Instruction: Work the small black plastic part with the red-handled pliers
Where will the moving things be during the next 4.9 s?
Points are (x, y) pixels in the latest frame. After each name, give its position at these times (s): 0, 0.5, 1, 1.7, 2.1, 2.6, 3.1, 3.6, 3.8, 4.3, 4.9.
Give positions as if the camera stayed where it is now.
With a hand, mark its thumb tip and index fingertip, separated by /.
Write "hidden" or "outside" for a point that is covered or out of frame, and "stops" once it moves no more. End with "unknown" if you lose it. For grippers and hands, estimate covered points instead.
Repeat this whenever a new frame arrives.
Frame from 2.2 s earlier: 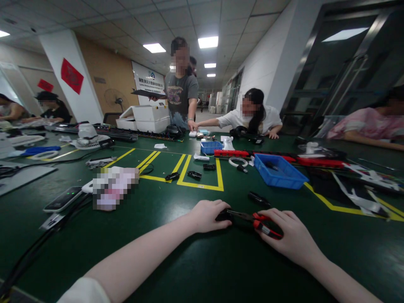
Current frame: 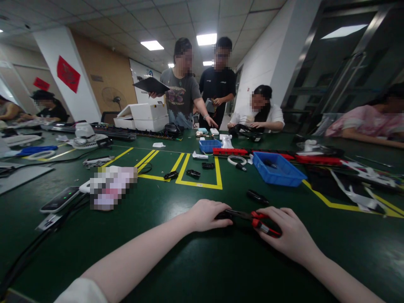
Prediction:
left hand: (232, 224)/(232, 212) (233, 223)/(235, 212) (233, 226)/(235, 215) (231, 227)/(231, 212) (231, 226)/(231, 212) (229, 222)/(234, 208) (227, 219)/(232, 210) (225, 222)/(231, 214) (226, 222)/(231, 215) (227, 231)/(227, 213) (227, 223)/(231, 209)
right hand: (260, 228)/(255, 213) (262, 228)/(257, 213) (262, 228)/(257, 212) (260, 230)/(255, 213) (258, 229)/(254, 213) (262, 223)/(258, 206) (262, 222)/(259, 205) (261, 226)/(256, 207) (260, 226)/(256, 209) (259, 230)/(254, 215) (259, 229)/(255, 214)

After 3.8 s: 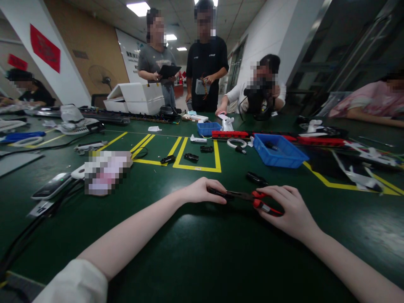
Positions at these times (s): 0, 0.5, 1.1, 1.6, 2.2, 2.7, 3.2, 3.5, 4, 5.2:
small black plastic part: (220, 194) (219, 196) (219, 194) (220, 199) (221, 203) (222, 201) (220, 200) (220, 199) (219, 198) (218, 192)
left hand: (225, 204)/(230, 197) (227, 212)/(227, 195) (226, 204)/(231, 191) (229, 208)/(227, 199) (230, 213)/(221, 204) (230, 209)/(225, 202) (229, 208)/(225, 201) (229, 207)/(221, 200) (232, 209)/(218, 196) (227, 201)/(224, 192)
right hand: (260, 206)/(256, 190) (258, 210)/(255, 196) (259, 209)/(256, 195) (259, 213)/(254, 197) (254, 213)/(247, 196) (255, 211)/(251, 196) (254, 211)/(251, 194) (255, 210)/(252, 192) (258, 209)/(254, 189) (259, 208)/(258, 193)

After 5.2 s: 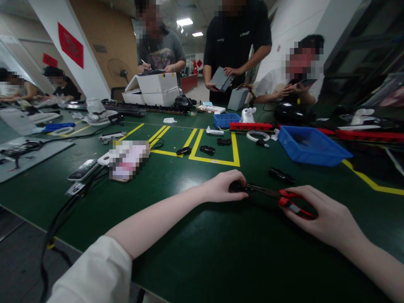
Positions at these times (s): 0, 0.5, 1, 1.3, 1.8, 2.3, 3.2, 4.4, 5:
left hand: (248, 198)/(245, 188) (245, 198)/(239, 191) (243, 194)/(243, 190) (244, 193)/(245, 191) (244, 193)/(244, 190) (245, 195)/(245, 190) (245, 193)/(245, 190) (241, 193)/(245, 192) (249, 203)/(242, 195)

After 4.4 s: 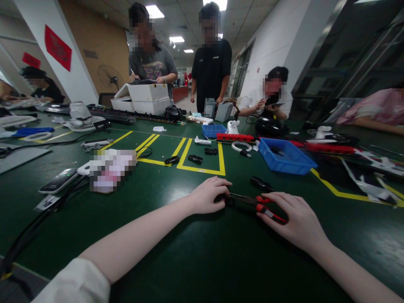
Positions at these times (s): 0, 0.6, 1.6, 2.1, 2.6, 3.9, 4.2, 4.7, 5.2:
left hand: (225, 202)/(229, 200) (232, 211)/(226, 204) (230, 212)/(235, 190) (230, 212)/(235, 193) (231, 210)/(235, 193) (230, 211)/(235, 194) (229, 211)/(235, 194) (231, 211)/(236, 195) (231, 210)/(235, 199)
right hand: (261, 212)/(262, 195) (262, 215)/(261, 199) (260, 218)/(259, 201) (260, 216)/(259, 201) (260, 216)/(260, 200) (258, 217)/(255, 203) (257, 217)/(255, 204) (257, 217)/(255, 199) (256, 216)/(255, 200)

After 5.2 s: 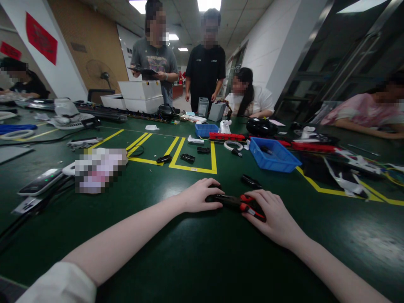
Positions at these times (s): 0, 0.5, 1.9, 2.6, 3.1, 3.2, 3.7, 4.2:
left hand: (221, 207)/(225, 196) (222, 205)/(226, 196) (222, 209)/(224, 196) (221, 204)/(219, 194) (223, 205)/(216, 196) (222, 204)/(215, 195) (223, 205)/(218, 195) (223, 203)/(219, 196)

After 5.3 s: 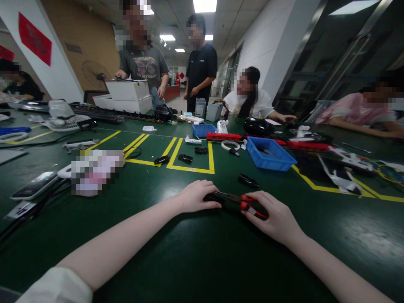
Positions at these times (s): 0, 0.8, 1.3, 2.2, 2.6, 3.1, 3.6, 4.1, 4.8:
red-handled pliers: (243, 202) (244, 201) (243, 203) (242, 204) (243, 205) (244, 207) (243, 211) (247, 208) (246, 205)
small black plastic part: (213, 198) (215, 197) (213, 199) (212, 198) (212, 200) (214, 201) (218, 207) stops
left hand: (220, 206)/(219, 196) (216, 194)/(214, 194) (219, 207)/(217, 195) (217, 207)/(221, 193) (216, 207)/(223, 195) (216, 208)/(225, 195) (220, 214)/(229, 201) (219, 212)/(228, 199) (218, 210)/(228, 197)
right hand: (246, 209)/(244, 197) (245, 210)/(243, 197) (244, 212)/(242, 199) (246, 212)/(243, 195) (248, 213)/(243, 194) (250, 214)/(244, 195) (248, 218)/(241, 201) (253, 216)/(245, 198) (255, 211)/(245, 193)

